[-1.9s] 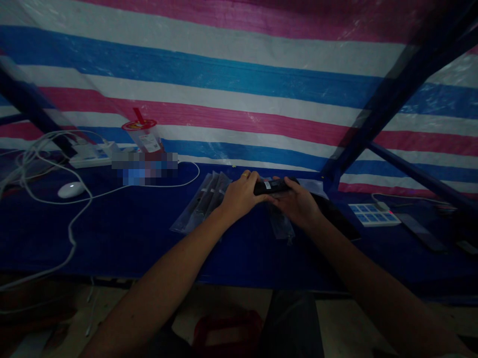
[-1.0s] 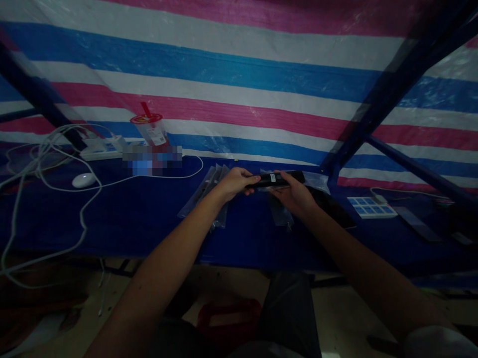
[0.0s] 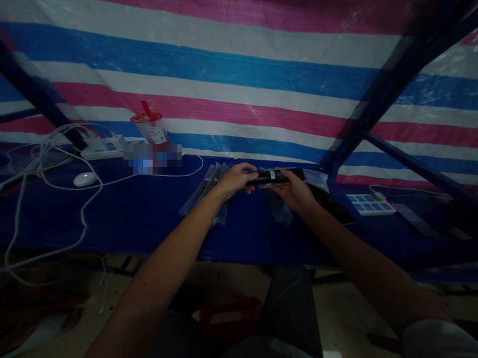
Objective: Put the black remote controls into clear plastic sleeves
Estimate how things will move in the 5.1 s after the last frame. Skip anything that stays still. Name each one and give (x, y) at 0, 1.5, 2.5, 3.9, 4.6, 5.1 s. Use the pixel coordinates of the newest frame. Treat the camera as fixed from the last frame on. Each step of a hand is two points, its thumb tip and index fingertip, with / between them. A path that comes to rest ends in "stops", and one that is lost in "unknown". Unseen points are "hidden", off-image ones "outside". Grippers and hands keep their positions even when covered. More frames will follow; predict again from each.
black remote control: (276, 176) (281, 175) (282, 173) (276, 173) (261, 165) (242, 166)
clear plastic sleeve: (309, 179) (315, 179) (315, 182) (311, 175) (308, 173) (296, 170)
left hand: (258, 176)/(259, 172) (261, 177)/(260, 167) (262, 172)/(263, 164) (259, 175)/(256, 173) (243, 163)/(242, 161) (226, 161)/(226, 159)
right hand: (280, 170)/(279, 170) (287, 169)/(287, 170) (290, 167)/(290, 168) (281, 170)/(280, 166) (303, 159)/(292, 162) (295, 164)/(292, 161)

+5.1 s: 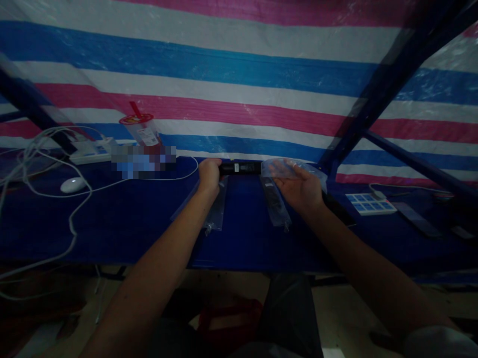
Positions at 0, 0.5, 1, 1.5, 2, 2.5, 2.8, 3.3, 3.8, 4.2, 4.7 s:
black remote control: (238, 167) (235, 167) (233, 168) (241, 166) (245, 168) (254, 168) (261, 168) (272, 173) (271, 170) (271, 170) (277, 172)
clear plastic sleeve: (294, 171) (296, 170) (295, 171) (302, 172) (301, 174) (300, 174) (303, 175) (309, 177) (305, 172) (302, 173) (309, 170)
right hand: (292, 164)/(289, 162) (295, 164)/(290, 161) (292, 165)/(286, 162) (283, 171)/(289, 163) (279, 172)/(279, 169) (272, 176)/(278, 163) (271, 176)/(277, 161) (266, 177)/(274, 166) (274, 171)/(279, 167) stops

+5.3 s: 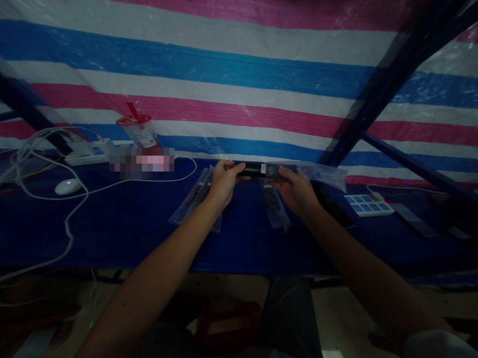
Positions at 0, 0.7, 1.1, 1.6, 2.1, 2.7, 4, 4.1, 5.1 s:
black remote control: (267, 170) (275, 173) (271, 169) (275, 172) (277, 175) (262, 167) (267, 174) (270, 175) (276, 176)
clear plastic sleeve: (305, 174) (306, 175) (303, 174) (319, 176) (309, 178) (285, 170) (285, 172) (284, 173) (280, 175)
left hand: (244, 163)/(235, 165) (252, 170)/(243, 168) (247, 164)/(239, 165) (252, 169)/(246, 170) (253, 170)/(246, 171) (242, 164)/(234, 160) (254, 172)/(250, 166) (258, 174)/(251, 168) (258, 177)/(259, 171)
right hand: (278, 170)/(283, 165) (273, 173)/(276, 164) (273, 174)/(278, 164) (273, 173)/(277, 164) (270, 168)/(271, 166) (280, 182)/(281, 166) (281, 170)/(282, 169) stops

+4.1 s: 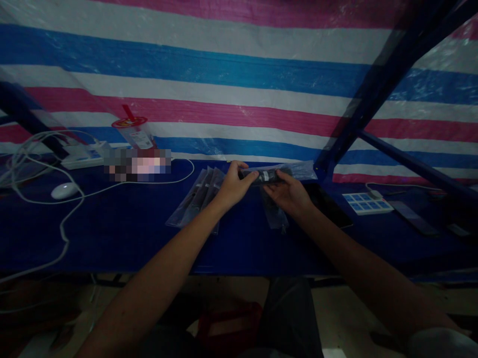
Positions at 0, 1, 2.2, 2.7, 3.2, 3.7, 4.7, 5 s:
black remote control: (267, 175) (273, 177) (272, 178) (267, 177) (264, 177) (234, 196) (220, 204) (216, 212)
clear plastic sleeve: (281, 173) (277, 176) (275, 176) (270, 176) (265, 177) (233, 200) (219, 210) (217, 226)
black remote control: (272, 205) (272, 205) (272, 205) (272, 205) (272, 205) (272, 205) (267, 195) (266, 187)
clear plastic sleeve: (274, 211) (274, 211) (274, 211) (274, 211) (274, 211) (274, 211) (270, 201) (268, 194)
left hand: (255, 174)/(248, 169) (255, 177)/(256, 172) (258, 185)/(261, 179) (257, 188)/(248, 190) (249, 185)/(250, 176) (242, 185)/(239, 167) (243, 179)/(244, 178) (245, 177)/(247, 179)
right hand: (275, 172)/(277, 170) (276, 171)/(277, 170) (273, 174)/(276, 172) (268, 179)/(269, 174) (267, 184)/(263, 176) (251, 192)/(248, 187) (264, 200)/(270, 193) (261, 191)/(263, 186)

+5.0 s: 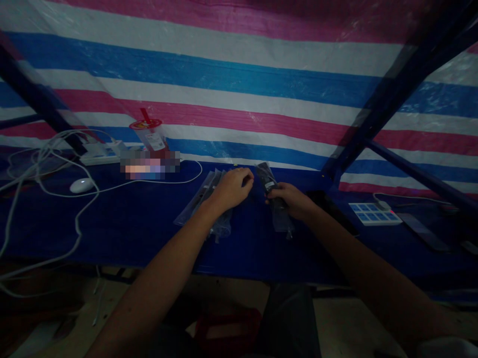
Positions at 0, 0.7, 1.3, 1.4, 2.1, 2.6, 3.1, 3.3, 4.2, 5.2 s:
black remote control: (273, 193) (281, 165) (282, 163) (281, 162) (278, 163) (274, 168) (267, 170) (265, 173) stops
clear plastic sleeve: (276, 200) (283, 163) (284, 160) (283, 158) (286, 155) (297, 151) (300, 154) (298, 160) (296, 175) (297, 173)
left hand: (253, 181)/(254, 183) (264, 196)/(261, 189) (265, 192)/(259, 188) (266, 192)/(259, 188) (266, 192)/(257, 190) (267, 190)/(257, 186) (257, 185)/(252, 179) (256, 188)/(251, 180) (261, 186)/(246, 176) (262, 188)/(248, 175)
right hand: (267, 195)/(269, 190) (277, 153)/(277, 153) (312, 128)/(291, 137) (307, 128)/(290, 134) (308, 126)/(292, 128) (323, 124)/(309, 125) (300, 152)/(294, 153) (289, 162)/(281, 160) (285, 172)/(281, 169) (288, 167)/(274, 169)

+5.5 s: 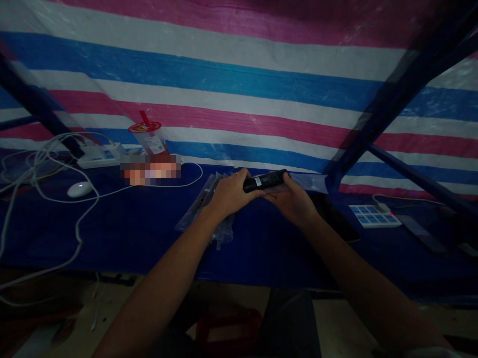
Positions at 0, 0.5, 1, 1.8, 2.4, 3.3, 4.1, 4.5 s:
black remote control: (264, 181) (266, 185) (267, 187) (267, 189) (270, 186) stops
clear plastic sleeve: (302, 183) (303, 193) (302, 195) (302, 197) (305, 197) stops
left hand: (263, 193)/(251, 181) (263, 195)/(257, 182) (253, 184)/(245, 190) (251, 184)/(247, 189) (253, 183)/(251, 179) (241, 165)/(244, 171) (256, 191)/(257, 178) (250, 177)/(255, 174)
right hand: (286, 172)/(274, 175) (277, 179)/(271, 182) (272, 183)/(272, 184) (273, 182)/(271, 184) (277, 181)/(275, 183) (282, 179)/(282, 182) (280, 180)/(278, 182) (280, 178)/(278, 180)

